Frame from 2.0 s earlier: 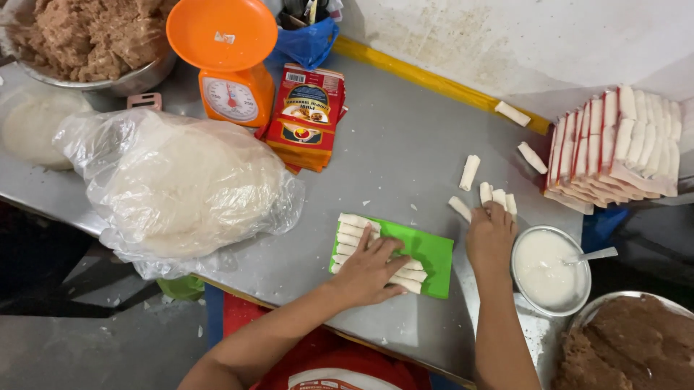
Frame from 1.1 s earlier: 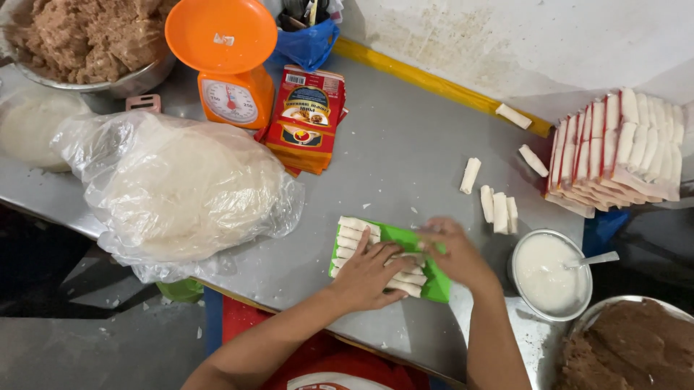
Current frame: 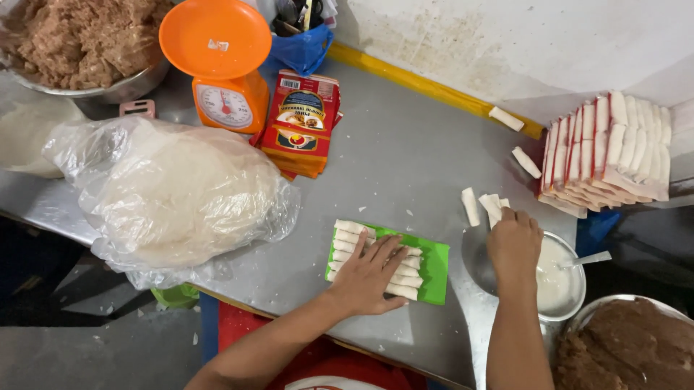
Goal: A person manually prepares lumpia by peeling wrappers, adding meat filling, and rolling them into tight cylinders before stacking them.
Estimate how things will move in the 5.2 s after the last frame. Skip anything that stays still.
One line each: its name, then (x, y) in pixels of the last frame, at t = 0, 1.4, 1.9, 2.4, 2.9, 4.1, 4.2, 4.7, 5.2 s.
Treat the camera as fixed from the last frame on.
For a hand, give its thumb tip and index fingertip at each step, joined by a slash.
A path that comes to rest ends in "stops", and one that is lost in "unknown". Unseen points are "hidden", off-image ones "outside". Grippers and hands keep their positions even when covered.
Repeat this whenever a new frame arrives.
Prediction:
green plastic sheet: (418, 258) (418, 258) (418, 258) (418, 258) (418, 258) (427, 288) (425, 293) (409, 294) (387, 279)
printed plastic pouch with clear back: (301, 116) (301, 116) (302, 119) (387, 289) (349, 345) (316, 209) (319, 205) (341, 230) (359, 239)
batch of white lumpia rolls: (369, 260) (369, 260) (369, 260) (369, 260) (369, 260) (416, 280) (413, 284) (394, 281) (374, 258)
white lumpia roll: (491, 209) (401, 240) (401, 240) (401, 240) (401, 240) hidden hidden hidden hidden
left hand: (408, 303)/(406, 250) (301, 166)/(308, 145) (321, 149)/(299, 145) (373, 300)/(370, 293) (364, 337)/(372, 304) (351, 248)/(364, 235) (345, 247)/(360, 239) (377, 262)/(386, 244) (383, 271)/(398, 254)
right hand: (502, 223)/(505, 214) (437, 300)/(434, 269) (432, 312)/(434, 270) (412, 316)/(415, 312) (397, 318)/(390, 310) (409, 315)/(441, 261) (405, 316)/(439, 270) (389, 314)/(409, 268) (376, 308)/(418, 257)

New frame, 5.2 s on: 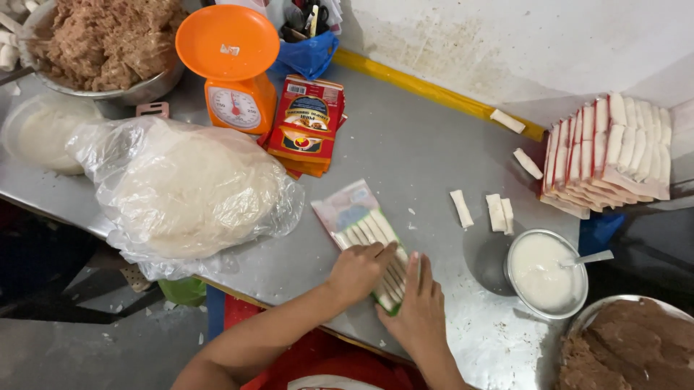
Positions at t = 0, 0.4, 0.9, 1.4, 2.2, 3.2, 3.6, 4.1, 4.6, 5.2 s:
green plastic sheet: (388, 276) (409, 272) (421, 277) (460, 213) (397, 211) (397, 211) (397, 211) (397, 211) (397, 211) (430, 155)
printed plastic pouch with clear back: (361, 236) (373, 236) (409, 288) (407, 277) (369, 257) (232, 38) (230, 37) (230, 37) (231, 38) (296, 148)
batch of white lumpia rolls: (375, 255) (373, 233) (409, 290) (410, 281) (369, 259) (235, 39) (235, 37) (235, 37) (235, 39) (300, 150)
left hand: (384, 267)/(399, 250) (397, 261)/(410, 243) (395, 299)/(408, 272) (405, 286)/(414, 263) (368, 237)/(379, 235) (171, 17)/(174, 30) (116, 19)/(129, 34) (131, 27)/(151, 44) (173, 39)/(171, 48) (292, 90)/(284, 91)
right hand: (377, 304)/(418, 253) (413, 301)/(458, 256) (434, 280)/(428, 261) (534, 230)/(549, 221) (435, 319)/(450, 286) (409, 329)/(419, 310) (409, 330)/(422, 310) (411, 330)/(423, 309) (412, 307)/(423, 288) (452, 200)/(454, 203)

